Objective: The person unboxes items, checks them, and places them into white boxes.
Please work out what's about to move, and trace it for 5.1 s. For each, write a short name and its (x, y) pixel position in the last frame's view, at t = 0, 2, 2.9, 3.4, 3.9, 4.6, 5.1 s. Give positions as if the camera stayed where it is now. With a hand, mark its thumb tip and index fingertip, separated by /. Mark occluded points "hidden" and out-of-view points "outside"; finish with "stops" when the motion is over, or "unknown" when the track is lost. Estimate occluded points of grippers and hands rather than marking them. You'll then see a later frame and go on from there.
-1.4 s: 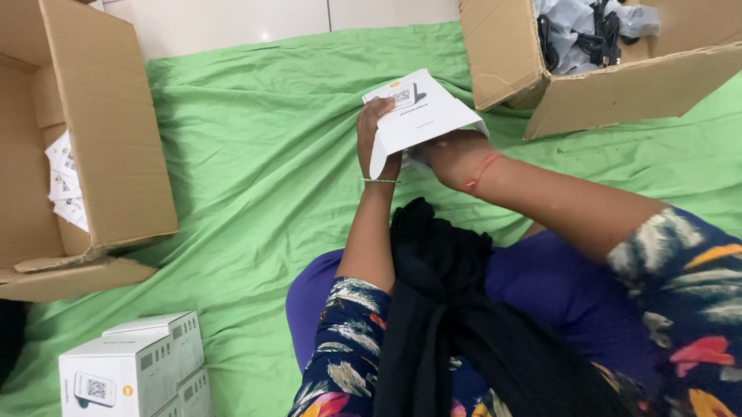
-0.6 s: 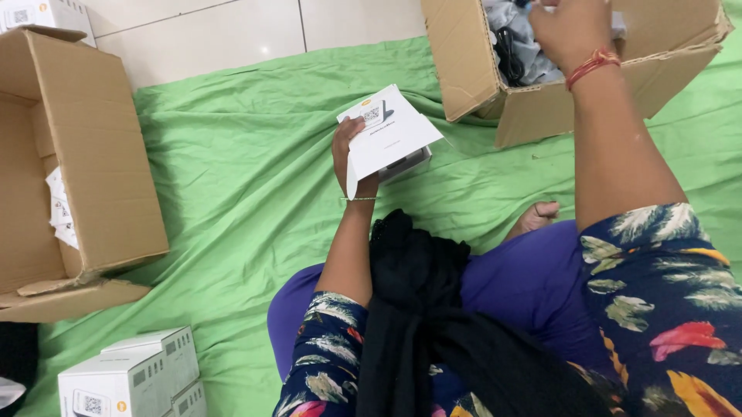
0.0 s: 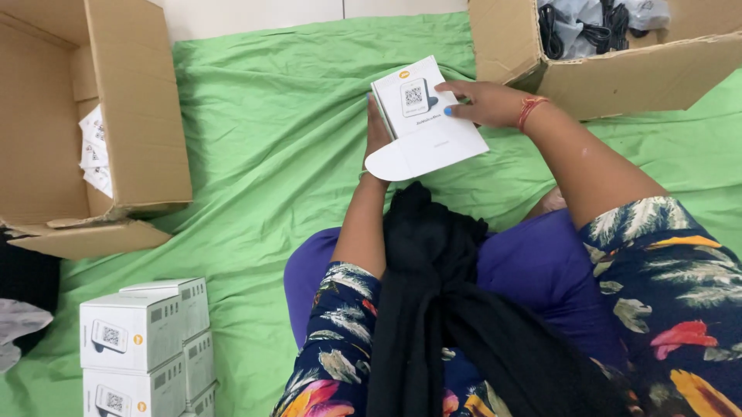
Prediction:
left hand: (418, 132)/(372, 97) (404, 130)/(367, 81) (405, 130)/(378, 81) (395, 130)/(358, 76) (399, 126)/(373, 82) (404, 132)/(368, 77) (407, 130)/(379, 80)
right hand: (449, 110)/(438, 87) (480, 104)/(478, 109) (420, 115)/(412, 106) (419, 111)/(417, 108) (421, 134)/(416, 118) (413, 122)/(408, 113) (414, 138)/(408, 116)

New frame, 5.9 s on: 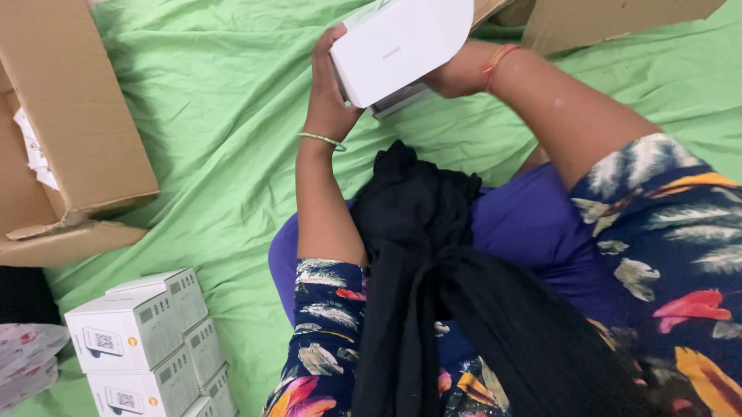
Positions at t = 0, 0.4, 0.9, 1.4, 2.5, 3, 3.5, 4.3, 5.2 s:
white product box with QR code picture: (400, 56) (402, 58) (392, 56) (385, 50) (371, 62) (372, 29) (374, 41) (377, 44) (387, 54)
left hand: (378, 89)/(338, 28) (382, 116)/(363, 57) (390, 137)/(348, 65) (348, 73)/(314, 40) (352, 66)/(323, 45) (375, 91)/(334, 44) (383, 73)/(335, 49) (340, 45)/(324, 26) (356, 61)/(334, 26)
right hand: (426, 78)/(399, 77) (481, 23)/(484, 10) (432, 95)/(402, 44) (438, 44)/outside (415, 85)/(389, 8) (423, 9)/(411, 2) (416, 22)/(410, 13) (428, 62)/(429, 4) (428, 16)/(443, 24)

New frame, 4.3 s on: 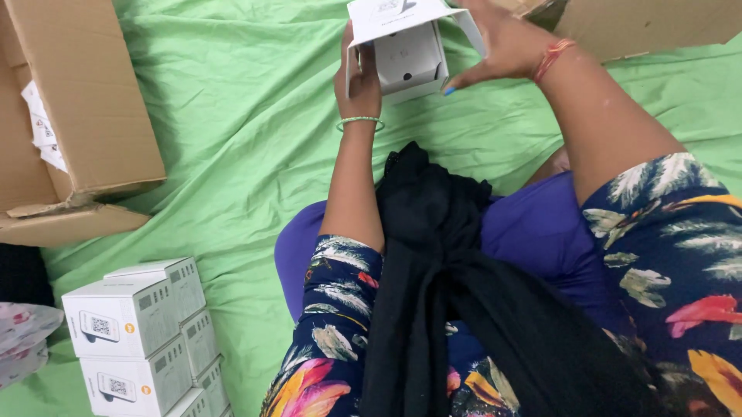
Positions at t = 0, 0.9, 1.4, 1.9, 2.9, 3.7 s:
white product box with QR code picture: (403, 46) (411, 58) (415, 59) (420, 56) (417, 53) (411, 23)
left hand: (366, 45)/(352, 26) (380, 62)/(361, 27) (383, 61)/(368, 34) (386, 64)/(362, 24) (419, 118)/(403, 46) (395, 52)/(369, 32)
right hand: (453, 66)/(458, 12) (454, 24)/(466, 33) unknown

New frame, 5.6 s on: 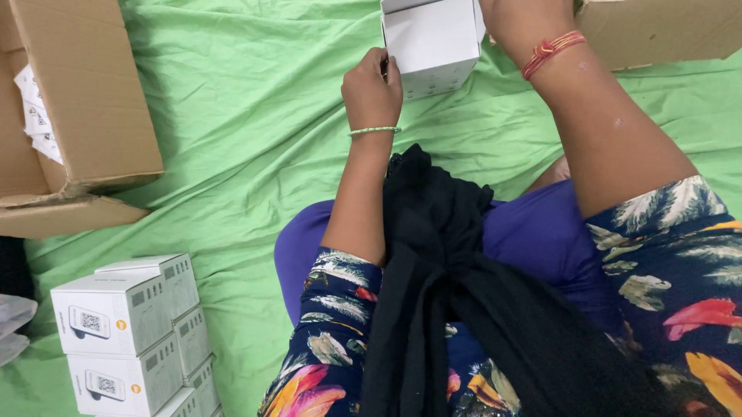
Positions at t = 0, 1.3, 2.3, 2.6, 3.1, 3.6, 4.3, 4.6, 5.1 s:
white product box with QR code picture: (431, 44) outside hidden hidden hidden hidden hidden hidden hidden
white product box with QR code picture: (110, 314) (110, 314) (110, 314) (110, 314) (131, 267) (119, 272) (124, 266) (125, 262) (93, 214)
left hand: (393, 58)/(390, 60) (679, 10)/outside (274, 101)/(235, 91) (182, 280)/(211, 281) (181, 291)/(201, 281) (163, 287)/(182, 277) (171, 289)/(191, 283) (172, 287)/(186, 270) (167, 243)/(168, 236)

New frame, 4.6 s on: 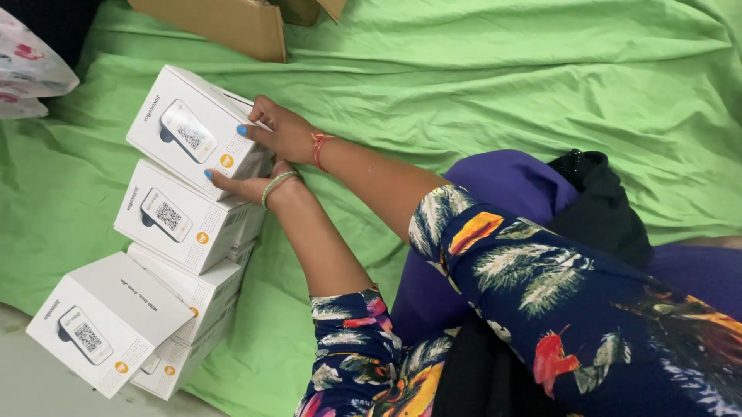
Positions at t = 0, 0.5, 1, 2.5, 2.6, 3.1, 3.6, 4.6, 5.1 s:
white product box with QR code picture: (195, 131) (258, 70) outside outside outside outside outside outside outside
left hand: (209, 173)/(218, 154) (249, 128)/(236, 113) outside (659, 61)/outside (650, 56)/outside (616, 77)/(696, 17) (629, 72)/(718, 19) (646, 58)/outside (634, 60)/outside
right hand: (241, 134)/(253, 125) (303, 69)/(325, 6) (670, 60)/outside outside outside/(734, 33) (665, 77)/(650, 81) (684, 75)/(675, 84) (728, 61)/outside (737, 62)/outside

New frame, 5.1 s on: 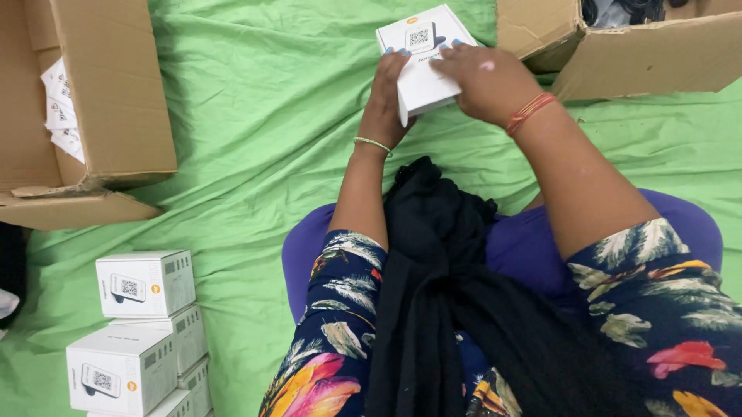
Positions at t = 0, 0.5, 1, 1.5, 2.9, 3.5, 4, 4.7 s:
white product box with QR code picture: (424, 58) (441, 64) (434, 76) (446, 80) (447, 60) (446, 63) (445, 64) (440, 97)
left hand: (414, 107)/(408, 57) (414, 68)/(409, 62) (400, 50)/(405, 66) (437, 83)/(414, 42) (426, 75)/(426, 54) (424, 79)/(425, 57) (437, 98)/(428, 63) (386, 102)/(390, 106)
right hand: (460, 86)/(438, 56) (477, 65)/(529, 20) (457, 110)/(483, 101) (477, 55)/(470, 98) (419, 93)/(413, 68) (550, 161)/(524, 141) unknown

